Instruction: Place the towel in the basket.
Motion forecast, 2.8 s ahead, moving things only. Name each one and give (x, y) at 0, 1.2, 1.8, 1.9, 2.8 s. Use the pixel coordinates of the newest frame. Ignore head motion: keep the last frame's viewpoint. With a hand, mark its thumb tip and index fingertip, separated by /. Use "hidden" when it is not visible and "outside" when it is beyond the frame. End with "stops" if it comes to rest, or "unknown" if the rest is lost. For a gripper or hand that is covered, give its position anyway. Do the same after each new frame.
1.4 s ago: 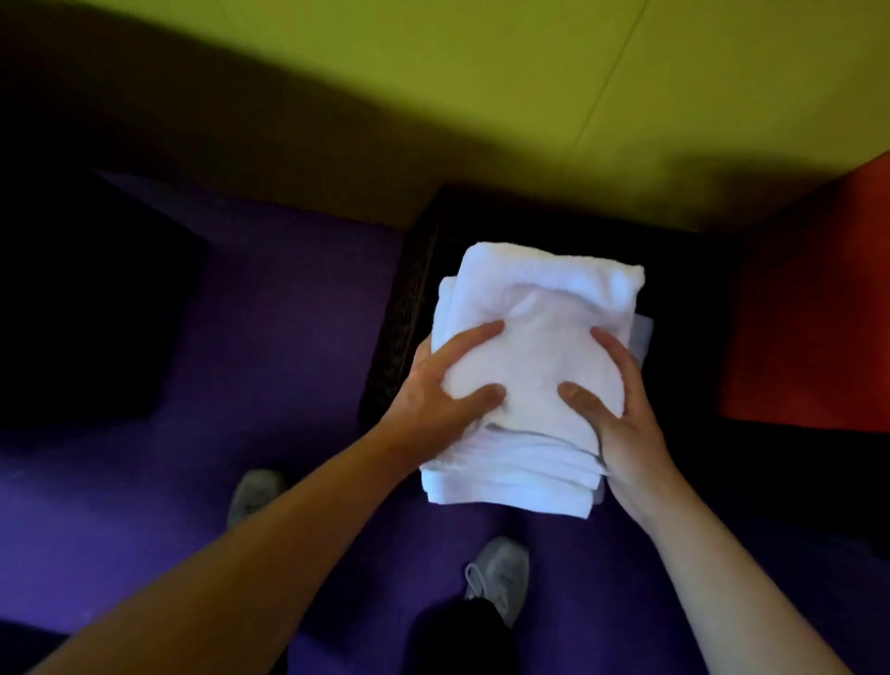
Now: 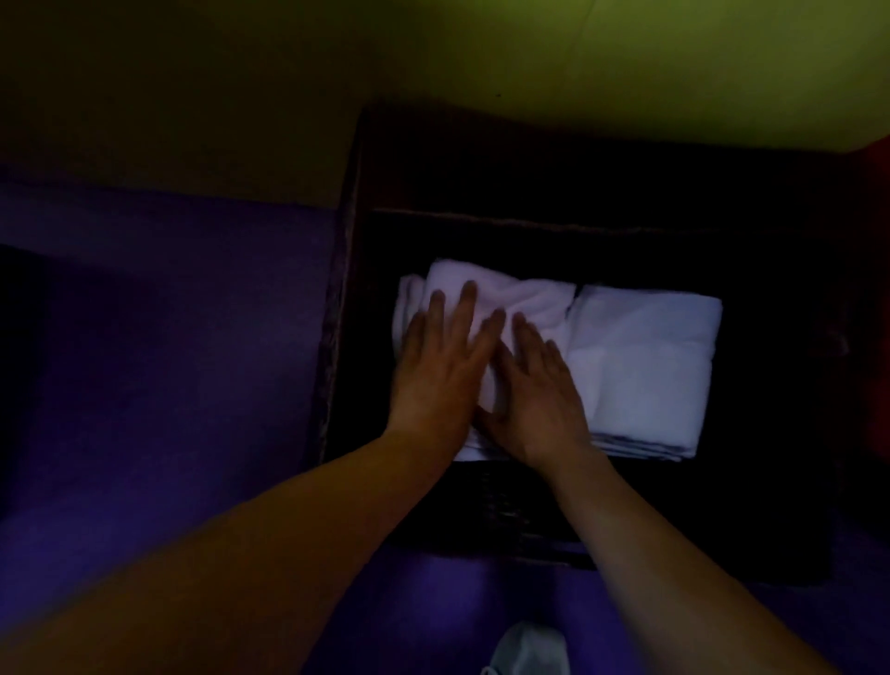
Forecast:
stack of folded white towels: (484, 355) (409, 422) hidden hidden hidden
dark brown woven basket lid: (338, 299) (287, 319) (548, 390) (542, 386) (588, 392)
left hand: (480, 370)/(490, 301) (248, 519)/(252, 408) (374, 541)/(299, 416) (390, 527)/(329, 404) (381, 453)/(344, 386)
right hand: (465, 401)/(496, 322) (334, 238)/(407, 228) (784, 557)/(869, 498) (802, 548)/(833, 514) (860, 553)/(855, 538)

